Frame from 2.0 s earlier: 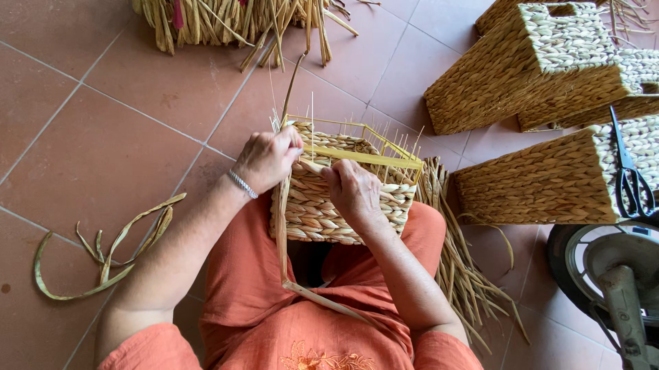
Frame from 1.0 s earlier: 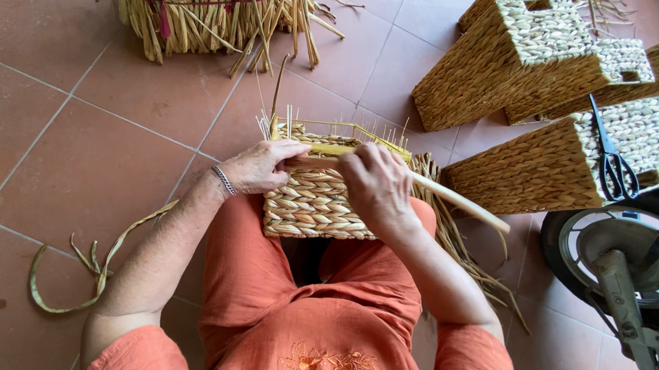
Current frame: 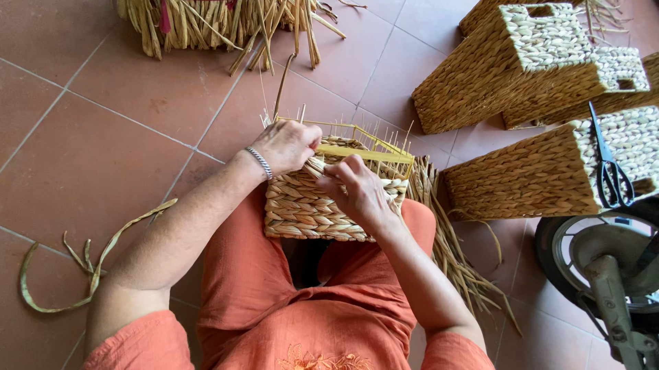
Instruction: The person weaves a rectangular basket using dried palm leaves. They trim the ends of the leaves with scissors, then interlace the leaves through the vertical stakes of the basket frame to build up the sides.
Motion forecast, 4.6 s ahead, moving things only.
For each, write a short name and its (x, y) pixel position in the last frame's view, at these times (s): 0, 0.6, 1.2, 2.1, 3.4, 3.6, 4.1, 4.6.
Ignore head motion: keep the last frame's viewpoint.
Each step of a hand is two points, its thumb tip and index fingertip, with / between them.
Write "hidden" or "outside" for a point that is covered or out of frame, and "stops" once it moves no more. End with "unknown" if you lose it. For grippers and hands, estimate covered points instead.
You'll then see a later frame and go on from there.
long dried leaf strand: (321, 170) (397, 215) (390, 207) (404, 210) (343, 196) (347, 199) (328, 184) (421, 194)
short dried leaf strand: (341, 165) (363, 171) (321, 168) (320, 163) (347, 173) (351, 170) (305, 153) (306, 158)
left hand: (310, 148)/(311, 147) (311, 176)/(310, 172) (302, 106)/(315, 109) (327, 147)/(324, 150) (324, 114)/(331, 108) (290, 122)/(289, 107) (310, 161)/(309, 158) (308, 166)/(309, 166)
right hand: (319, 187)/(329, 171) (350, 191)/(349, 183) (328, 203)/(321, 182) (321, 195)/(315, 176) (346, 187)/(359, 186) (348, 181)/(364, 184) (326, 196)/(336, 185) (337, 166)/(349, 163)

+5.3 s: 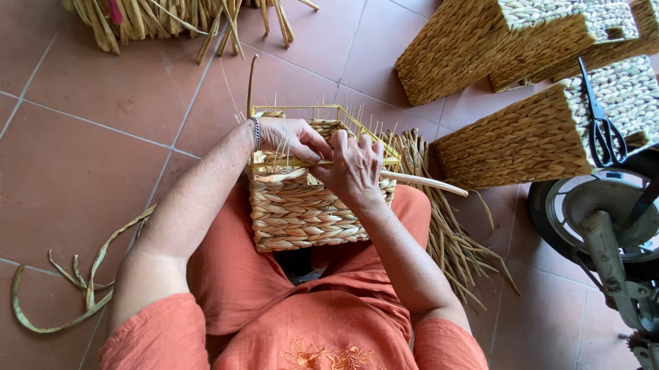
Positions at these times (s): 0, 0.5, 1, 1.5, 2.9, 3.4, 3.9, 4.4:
long dried leaf strand: (402, 178) (367, 178) (291, 116) (230, 77) (262, 161) (195, 145) (270, 166) (228, 173)
left hand: (319, 162)/(332, 159) (309, 153)/(316, 149) (273, 108)/(268, 95) (256, 111)/(205, 43) (254, 160)/(250, 167) (252, 137)/(257, 130) (267, 163)/(268, 150) (287, 171)/(291, 159)
right hand: (310, 163)/(335, 145) (302, 186)/(304, 169) (299, 184)/(297, 170) (320, 162)/(323, 165) (294, 160)/(293, 156) (293, 167)/(294, 162) stops

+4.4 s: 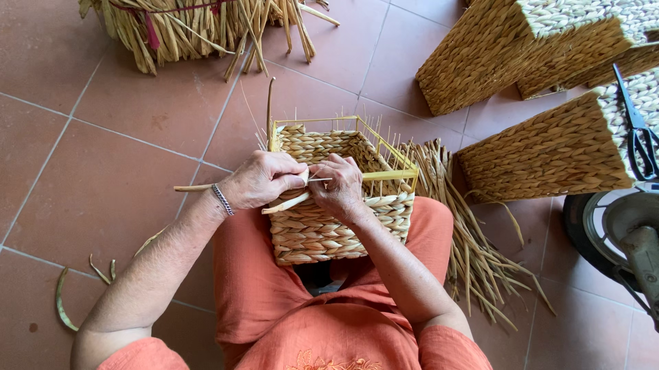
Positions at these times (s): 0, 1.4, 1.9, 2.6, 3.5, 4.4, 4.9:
long dried leaf strand: (247, 183) (200, 151) (236, 150) (240, 157) (253, 149) (202, 143) (185, 199)
left hand: (302, 180)/(307, 169) (280, 167)/(282, 158) (280, 179)/(297, 159) (279, 182)/(276, 180) (282, 187)/(290, 162) (286, 163)/(286, 165) (274, 211)/(272, 213)
right hand: (309, 176)/(310, 171) (311, 171)/(305, 165) (310, 176)/(300, 153) (308, 173)/(306, 158) (310, 172)/(303, 160) (310, 170)/(307, 160) (321, 170)/(314, 161)

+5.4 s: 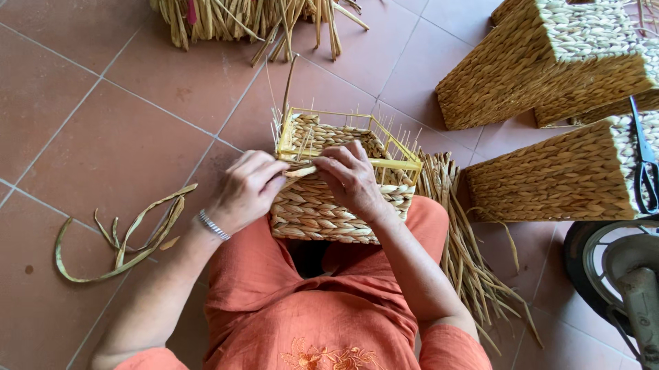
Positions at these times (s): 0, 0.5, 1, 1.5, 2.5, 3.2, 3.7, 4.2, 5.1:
partly woven rectangular basket with yellow frame: (342, 182) (344, 180) (344, 182) (348, 180) (291, 176) (287, 179) (302, 176) (303, 170) (298, 172)
long dried leaf strand: (232, 200) (221, 224) (232, 242) (272, 214) (255, 192) stops
short dried leaf strand: (301, 172) (322, 168) (289, 161) (298, 163) (232, 155) (224, 159) (252, 155) (254, 148) (249, 149)
left hand: (276, 179)/(281, 168) (301, 161)/(301, 159) (307, 192)/(311, 184) (292, 161)/(280, 162) (218, 158)/(212, 154) (212, 162)/(203, 159) (237, 157)/(229, 153) stops
right hand: (319, 171)/(315, 160) (326, 168)/(323, 159) (316, 165)/(314, 158) (317, 157)/(320, 155) (415, 223)/(417, 217) (423, 217)/(430, 212) (435, 248)/(434, 247) (438, 226)/(437, 228) (445, 228)/(447, 221)

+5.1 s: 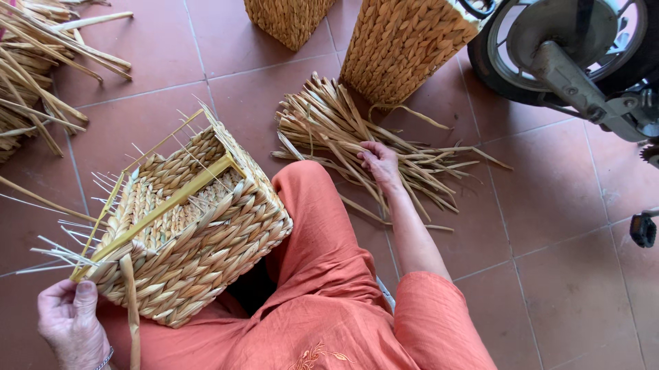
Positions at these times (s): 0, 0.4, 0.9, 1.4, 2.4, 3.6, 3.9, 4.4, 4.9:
partly woven rectangular basket with yellow frame: (187, 224) (193, 221) (186, 240) (186, 240) (186, 240) (186, 240) (183, 244) (179, 238) (179, 234)
long dried leaf strand: (133, 313) (133, 313) (133, 313) (133, 313) (133, 313) (133, 313) (162, 307) (169, 256) (157, 253)
short dried leaf strand: (105, 263) (109, 259) (70, 300) (70, 300) (70, 300) (70, 300) (70, 300) hidden hidden
dried leaf strand with tapered end: (366, 152) (369, 153) (286, 81) outside outside (148, 319) outside (57, 335) (66, 350)
left hand: (90, 286)/(78, 290) (93, 280)/(81, 282) (41, 334)/(32, 341) (139, 340)/(141, 320) outside (145, 324)/(149, 312) (87, 324)/(72, 324) (129, 268)/(118, 272) (126, 285)/(103, 282)
right hand: (364, 153)/(363, 144) (371, 147)/(367, 140) (312, 131)/(304, 84) (81, 352)/(21, 322) outside/(114, 369) (149, 308)/(157, 301) (131, 267)/(106, 261) (140, 279)/(126, 284) (126, 249)/(102, 229)

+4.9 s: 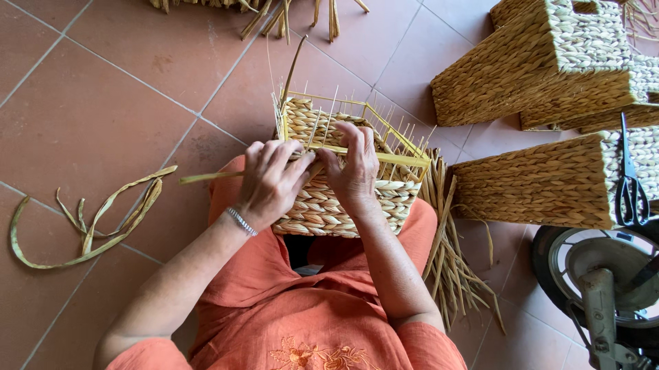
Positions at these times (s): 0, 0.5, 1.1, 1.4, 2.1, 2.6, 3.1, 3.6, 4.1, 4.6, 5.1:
long dried leaf strand: (309, 170) (174, 155) (238, 89) (216, 119) (204, 172) (221, 168) (221, 160) (210, 153) (180, 143) (213, 154) (220, 173)
dried leaf strand with tapered end: (232, 174) (235, 165) (289, 163) (275, 197) (271, 171) (258, 182) (222, 186) (230, 180) (234, 159) (298, 136) (292, 143)
left hand: (305, 172)/(308, 157) (263, 162)/(264, 151) (296, 159)/(295, 156) (281, 162)/(282, 142) (279, 179)/(262, 161) (267, 184)/(259, 177) (225, 199)/(218, 175) (208, 188)/(224, 162) (220, 161)/(218, 157) (282, 160)/(286, 157) (273, 178)/(284, 168)
right hand: (324, 151)/(339, 129) (313, 169)/(309, 155) (319, 152)/(322, 147) (309, 161)/(305, 155) (297, 156)/(293, 150) (296, 178)/(287, 160) (294, 178)/(290, 162) (292, 167)/(290, 158) (298, 176)/(293, 163) (309, 189)/(298, 178) (306, 193)/(300, 186)

